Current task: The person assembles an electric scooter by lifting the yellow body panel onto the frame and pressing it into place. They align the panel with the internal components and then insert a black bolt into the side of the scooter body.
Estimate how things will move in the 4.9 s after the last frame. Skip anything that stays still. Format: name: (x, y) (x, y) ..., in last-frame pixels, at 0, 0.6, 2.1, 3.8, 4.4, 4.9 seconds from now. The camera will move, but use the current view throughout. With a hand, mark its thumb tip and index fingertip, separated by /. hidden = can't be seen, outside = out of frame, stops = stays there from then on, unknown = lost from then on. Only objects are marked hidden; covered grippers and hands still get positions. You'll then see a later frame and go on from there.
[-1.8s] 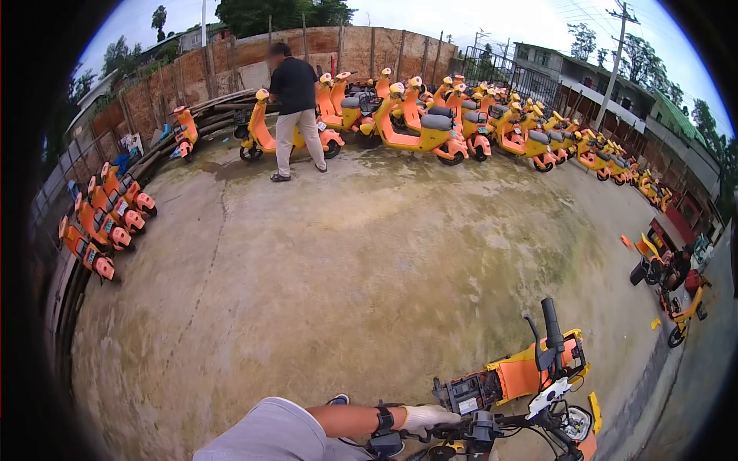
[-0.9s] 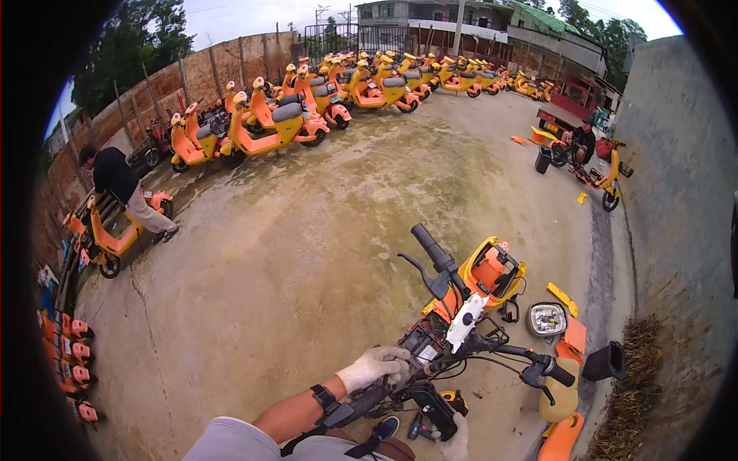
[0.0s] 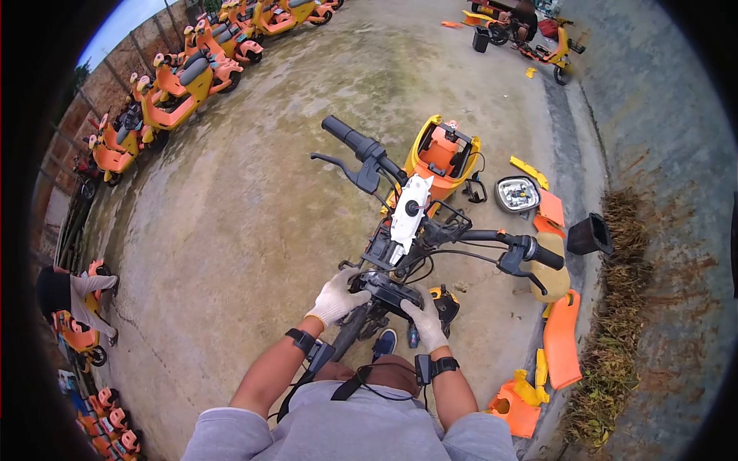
left hand: (368, 295)/(357, 271) (359, 302)/(343, 277) (230, 409)/(235, 410) (188, 309)/(191, 313) (204, 228)/(204, 233) (237, 167)/(236, 172)
right hand: (405, 302)/(416, 287) (423, 301)/(428, 294) (333, 356)/(334, 361) (301, 269)/(298, 270) (298, 231)/(294, 232) (344, 207)/(341, 206)

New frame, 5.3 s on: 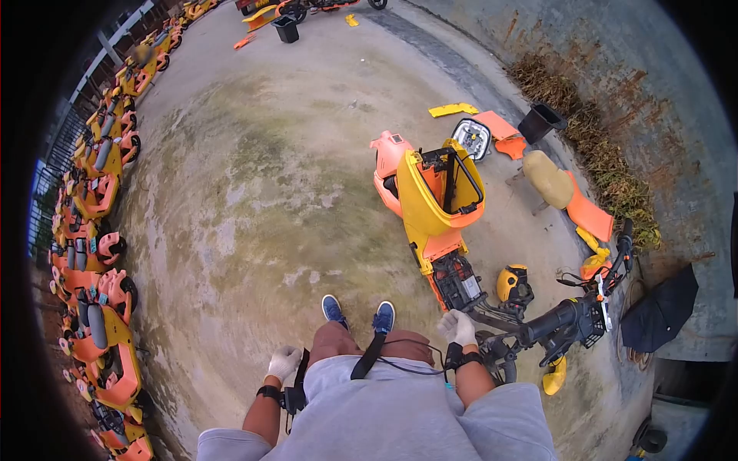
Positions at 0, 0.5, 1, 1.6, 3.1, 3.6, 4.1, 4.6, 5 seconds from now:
left hand: (298, 352)/(298, 357) (277, 289)/(275, 294) (285, 256)/(282, 262) (282, 224)/(279, 230) (296, 117)/(290, 121) (343, 122)/(340, 126) (343, 154)/(339, 159) (393, 163)/(401, 159) (419, 184)/(420, 176)
right hand: (456, 311)/(452, 312) (449, 353)/(444, 351) (436, 345)/(431, 343) (427, 192)/(437, 194) (406, 158)/(414, 168) (395, 213)/(395, 218) (362, 247)/(359, 246) (379, 234)/(374, 233) (403, 243)/(402, 239)

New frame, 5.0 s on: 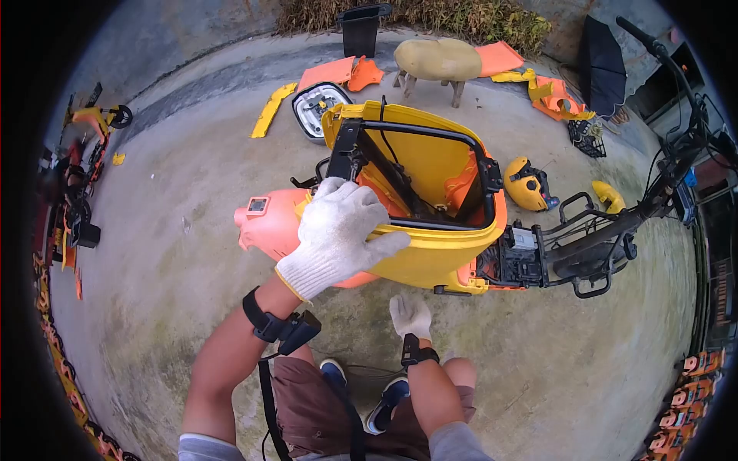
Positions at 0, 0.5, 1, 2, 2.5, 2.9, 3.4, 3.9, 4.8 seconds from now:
yellow scooter body panel: (415, 202) (412, 222) (410, 221) (403, 202) stops
left hand: (398, 239)/(377, 222) (396, 238)/(372, 221) (398, 238)/(375, 220) (321, 266)/(316, 261) (322, 263)/(319, 260) (327, 263)/(313, 252) outside outside outside
right hand: (423, 299)/(412, 295) (422, 274)/(414, 267) (411, 269)/(404, 264) (413, 276)/(408, 277) (412, 275)/(409, 276) (398, 300)/(392, 299) (323, 340)/(320, 345) unknown

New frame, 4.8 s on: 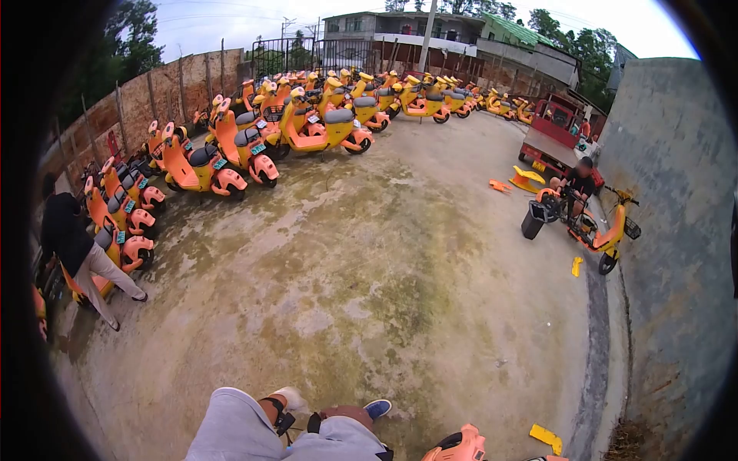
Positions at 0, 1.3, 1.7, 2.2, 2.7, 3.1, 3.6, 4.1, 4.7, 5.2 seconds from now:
left hand: (306, 405)/(297, 407) (515, 355)/(511, 353) (561, 375)/(560, 370) (593, 416)/(593, 411) (600, 426)/(598, 426) outside unknown
right hand: (481, 450)/(474, 452) outside outside outside outside/(527, 460) outside outside outside outside outside

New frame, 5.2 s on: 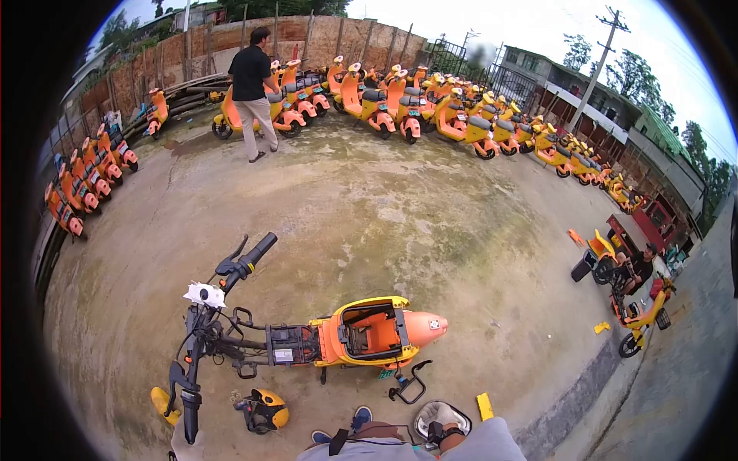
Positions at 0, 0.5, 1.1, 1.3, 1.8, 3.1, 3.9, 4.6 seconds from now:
left hand: (200, 434)/(185, 418) (198, 428)/(182, 417) (306, 402)/(302, 397) (354, 376)/(352, 363) (364, 365)/(373, 349) (368, 377)/(371, 370) (259, 451)/(260, 454) (197, 393)/(190, 388)
right hand: (435, 404)/(431, 405) (434, 408)/(430, 408) (439, 418)/(437, 419) (431, 432)/(429, 433) (394, 433)/(393, 437) (397, 425)/(394, 424) (414, 379)/(411, 380) (402, 356)/(404, 358)

